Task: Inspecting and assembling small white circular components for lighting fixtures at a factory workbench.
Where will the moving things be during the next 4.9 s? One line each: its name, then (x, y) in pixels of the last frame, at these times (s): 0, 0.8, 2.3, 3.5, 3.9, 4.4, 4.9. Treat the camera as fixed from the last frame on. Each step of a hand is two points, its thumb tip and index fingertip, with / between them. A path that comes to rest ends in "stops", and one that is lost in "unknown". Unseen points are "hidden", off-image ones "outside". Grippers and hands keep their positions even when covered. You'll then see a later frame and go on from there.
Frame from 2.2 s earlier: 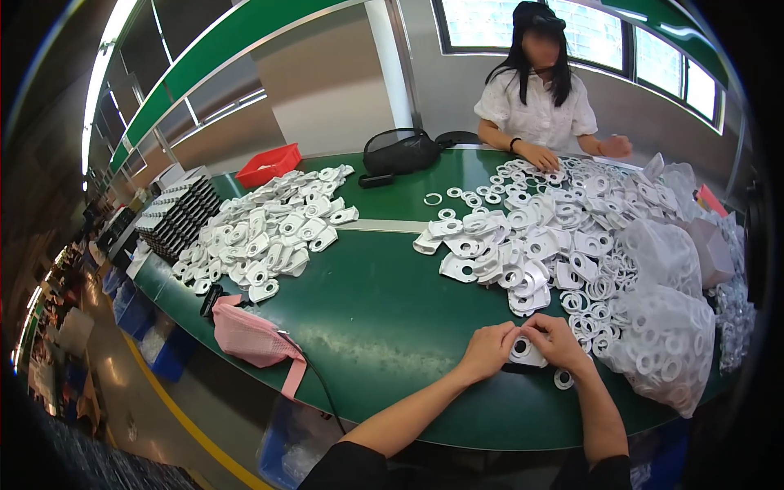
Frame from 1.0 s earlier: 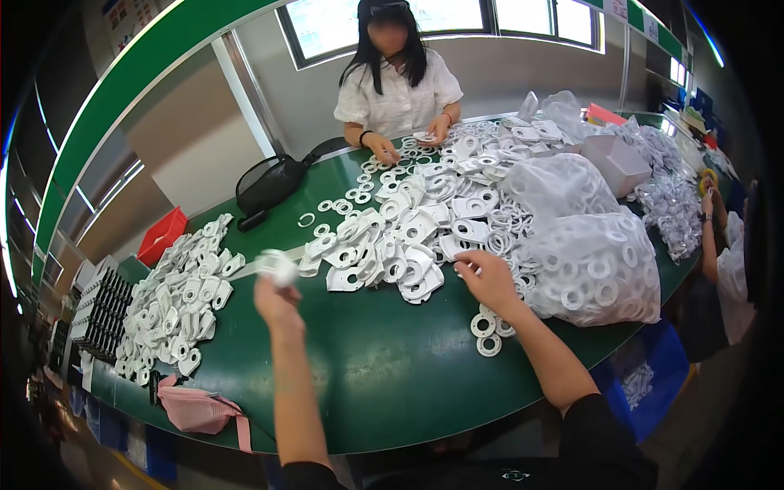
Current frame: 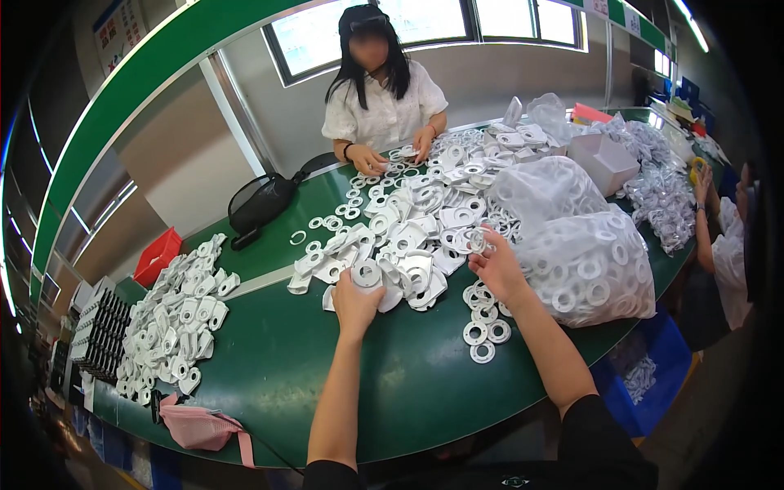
white plastic plate with round hole: (371, 279) (396, 323) (410, 326) (416, 333) (409, 326) stops
flat white plastic ring: (479, 241) (434, 279) (407, 315) hidden (406, 318) (405, 311) (405, 311)
thin white split ring: hidden hidden (469, 264) (406, 320) (409, 312) stops
left hand: (382, 291)/(354, 272) (387, 318)/(403, 305) (404, 325)/(411, 315) (407, 327)/(416, 318) (396, 323)/(412, 315) (407, 333)/(409, 312) (405, 323)/(409, 312)
right hand: (487, 236)/(480, 229) (429, 309)/(424, 288) (472, 258)/(465, 252) (432, 321)/(413, 316) (431, 308)/(424, 298) (432, 317)/(418, 314) (431, 330)/(414, 326)

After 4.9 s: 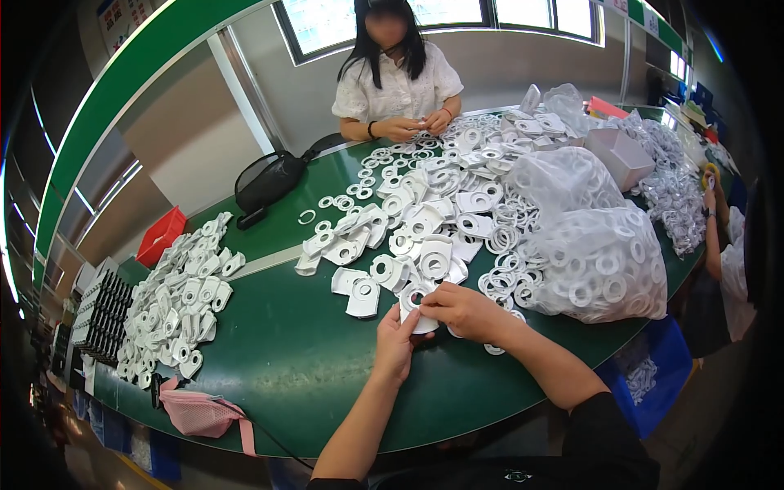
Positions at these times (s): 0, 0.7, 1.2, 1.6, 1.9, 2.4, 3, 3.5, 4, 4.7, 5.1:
white plastic plate with round hole: (418, 309) (432, 320) (443, 332) (445, 300) (447, 320) (431, 301) (418, 310) hidden hidden hidden hidden
white plastic plate with round hole: (364, 298) (364, 298) (364, 298) (364, 298) (364, 298) (364, 298) (364, 298) (364, 298) (399, 311) (401, 311) (403, 316)
flat white plastic ring: (416, 298) (432, 312) (443, 323) (439, 294) (434, 293) (427, 292) (416, 298) hidden hidden hidden hidden
thin white split ring: (416, 296) (431, 313) (443, 322) (438, 293) (434, 292) (427, 291) (416, 297) hidden hidden hidden hidden
thin white split ring: (461, 326) (461, 326) (461, 326) (461, 326) (461, 326) (461, 326) (461, 326) (461, 326) (461, 326) (453, 323) (428, 319)
flat white plastic ring: (489, 324) (489, 324) hidden hidden hidden hidden hidden (489, 323) (452, 277) (397, 303) (400, 306)
left hand: (417, 310)/(420, 299) (438, 318)/(438, 306) (431, 313)/(430, 320) (435, 311)/(438, 301) (433, 309)/(442, 323) (437, 311)/(422, 301) (415, 315)/(406, 293) (360, 293)/(328, 277) (400, 306)/(397, 297) (396, 303)/(404, 296) (415, 311)/(410, 299)
right hand: (443, 318)/(426, 313) (440, 296)/(436, 297) (440, 306)/(442, 304) (446, 286)/(441, 288) (445, 303)/(443, 305) (441, 288)/(438, 292) (445, 292)/(443, 291) (488, 327)/(479, 310) (449, 286)/(448, 277) (452, 318)/(449, 311) (434, 305)/(425, 298)

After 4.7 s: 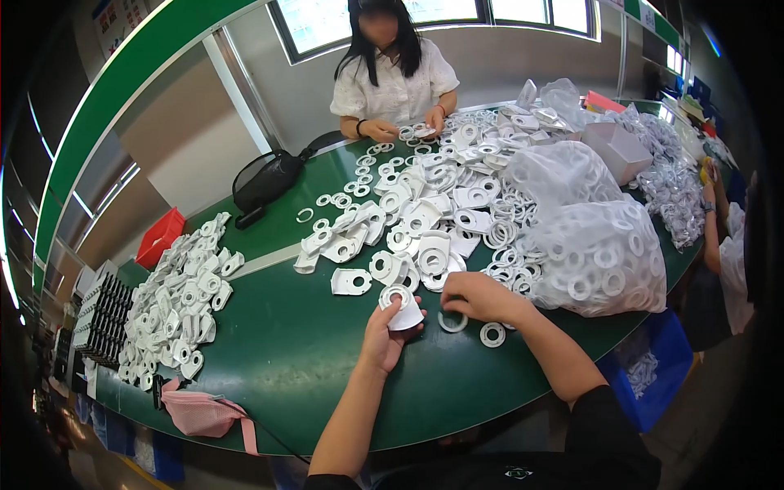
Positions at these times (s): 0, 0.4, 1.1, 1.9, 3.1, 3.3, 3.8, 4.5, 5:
white plastic plate with round hole: (401, 307) (402, 312) (433, 317) (431, 322) (438, 316) (437, 323) (426, 300) (308, 278) hidden
thin white split ring: (452, 318) (427, 314) (435, 306) (434, 308) (433, 315) (430, 322) (424, 290) hidden hidden
flat white plastic ring: (396, 299) (399, 302) (434, 308) (434, 310) (434, 316) (430, 322) (425, 290) hidden hidden
left hand: (395, 299)/(403, 292) (414, 307)/(409, 295) (432, 330)/(434, 299) (438, 323)/(438, 302) (419, 307)/(428, 318) (420, 309)/(419, 318) (429, 311)/(420, 298) (305, 288)/(309, 285) (352, 289)/(341, 265)
right hand: (452, 314)/(448, 307) (433, 301)/(424, 293) (435, 299)/(432, 291) (432, 300)/(430, 294) (435, 300)/(432, 300) (433, 307)/(433, 304) (437, 283)/(437, 292) (446, 296)/(440, 290) (484, 326)/(469, 311)

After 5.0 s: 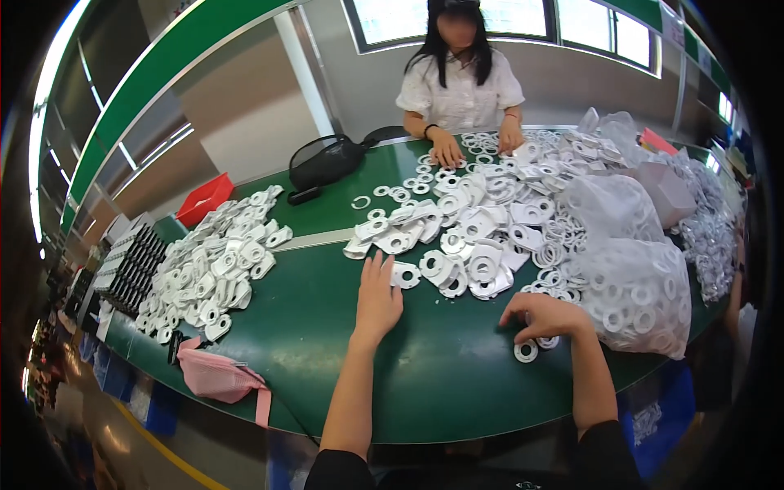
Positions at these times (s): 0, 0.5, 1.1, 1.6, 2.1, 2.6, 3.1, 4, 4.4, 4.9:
white plastic plate with round hole: (403, 276) (417, 296) (460, 321) (462, 320) (469, 319) (476, 325) (474, 329) (472, 346) (464, 317) (475, 327)
flat white plastic ring: (526, 350) (488, 296) (461, 311) (462, 310) (470, 309) (481, 313) (481, 317) (478, 335) (463, 305) (471, 324)
thin white split ring: hidden hidden hidden (555, 247) (559, 227) (481, 307) (478, 316) (475, 334) (460, 304) (469, 324)
left hand: (396, 284)/(390, 259) (413, 287)/(413, 297) (456, 309)/(463, 304) (461, 312)/(464, 304) (473, 332)/(474, 305) (474, 338)/(478, 310) (474, 326)/(481, 313) (465, 324)/(458, 333) (451, 311)/(454, 310) (460, 314)/(464, 323)
right hand: (516, 342)/(505, 324) (491, 299)/(489, 290) (510, 277)/(511, 272) (550, 252)/(552, 246) (563, 236)/(561, 233) (481, 306)/(475, 302) (475, 312)/(470, 306) (472, 323)/(477, 320) (474, 296)/(470, 296) (472, 314)/(467, 313)

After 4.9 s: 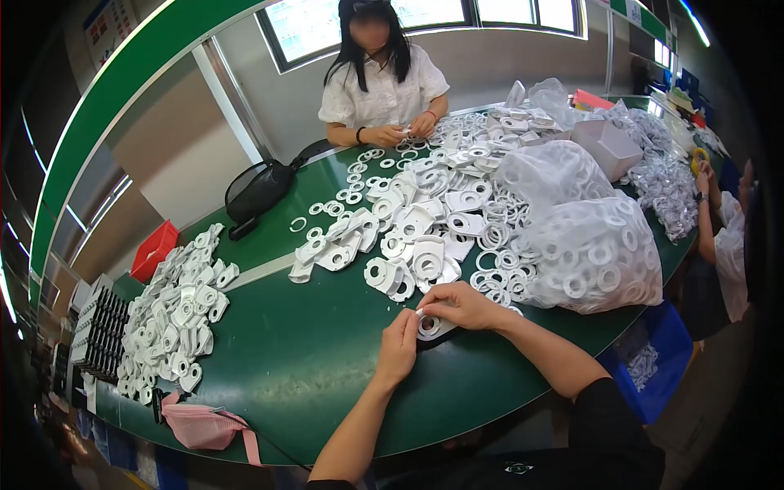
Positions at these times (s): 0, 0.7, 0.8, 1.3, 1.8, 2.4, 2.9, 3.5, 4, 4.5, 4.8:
white plastic plate with round hole: (434, 325) (427, 308) (429, 310) (371, 302) hidden hidden hidden hidden hidden hidden hidden
white plastic plate with round hole: (379, 274) (379, 274) (379, 274) (379, 274) (381, 275) (337, 287) (339, 300) (344, 300) (415, 323) (411, 325) (408, 321)
white plastic plate with round hole: hidden (400, 285) (400, 285) (400, 285) (400, 285) (393, 286) (385, 270) stops
flat white plastic ring: (428, 323) (425, 301) (427, 301) (360, 295) hidden hidden hidden hidden hidden hidden hidden
thin white split ring: (428, 322) (425, 299) (427, 300) (360, 294) hidden hidden hidden hidden hidden hidden hidden
flat white plastic ring: (511, 318) (511, 318) (511, 318) (511, 318) (511, 318) (511, 318) (511, 318) (511, 318) (505, 314) (442, 271) (404, 312)
left hand: (416, 314)/(423, 322) (431, 323)/(417, 302) (431, 325)/(418, 303) (360, 310)/(358, 296) (385, 277)/(371, 263) (329, 287)/(327, 282) (323, 303)/(337, 294) (348, 302)/(347, 291) (411, 317)/(419, 303) (412, 317)/(420, 304) (407, 317)/(414, 306)
right hand: (428, 312)/(424, 312) (429, 293)/(429, 294) (427, 301)/(431, 297) (437, 286)/(439, 286) (475, 255)/(475, 246) (400, 350)/(394, 307) (391, 270)/(388, 257) (480, 462)/(453, 452) (502, 327)/(500, 306) (440, 282)/(436, 262) (470, 286)/(486, 280)

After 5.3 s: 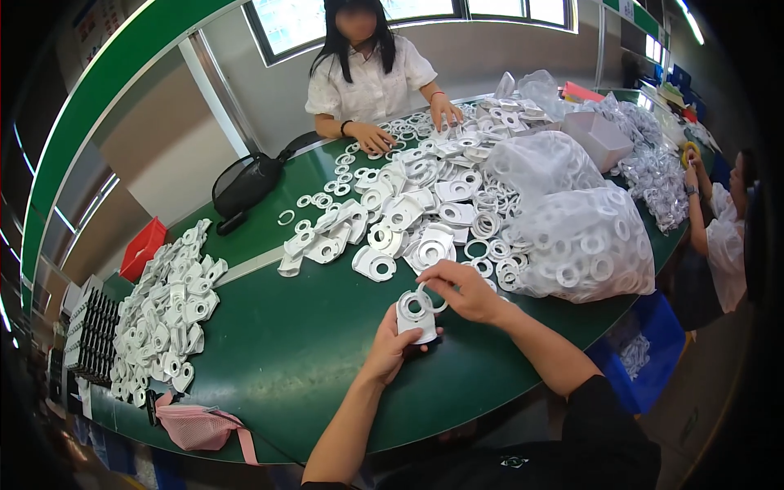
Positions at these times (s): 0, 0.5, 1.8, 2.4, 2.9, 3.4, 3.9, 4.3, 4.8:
flat white plastic ring: (414, 306) (426, 314) (418, 313) (417, 322) (419, 322) (412, 326) (403, 299) (397, 307) (414, 296)
thin white split ring: (432, 295) (426, 311) (418, 311) (415, 321) (413, 321) (406, 324) (396, 297) (391, 305) (407, 295)
left hand: (423, 332)/(418, 299) (430, 333)/(426, 305) (401, 310)/(412, 316) (395, 312)/(412, 316) (394, 311)/(406, 325) (390, 312)/(390, 328) (399, 316)/(397, 303) (396, 320)/(392, 308) (403, 317)/(396, 314)
right hand: (434, 283)/(426, 279) (422, 309)/(413, 300) (420, 294)/(415, 297) (417, 306)/(414, 308) (412, 308)/(409, 307) (406, 313)/(407, 310) (407, 296)/(404, 292) (398, 316)/(407, 304) (406, 299)/(421, 301)

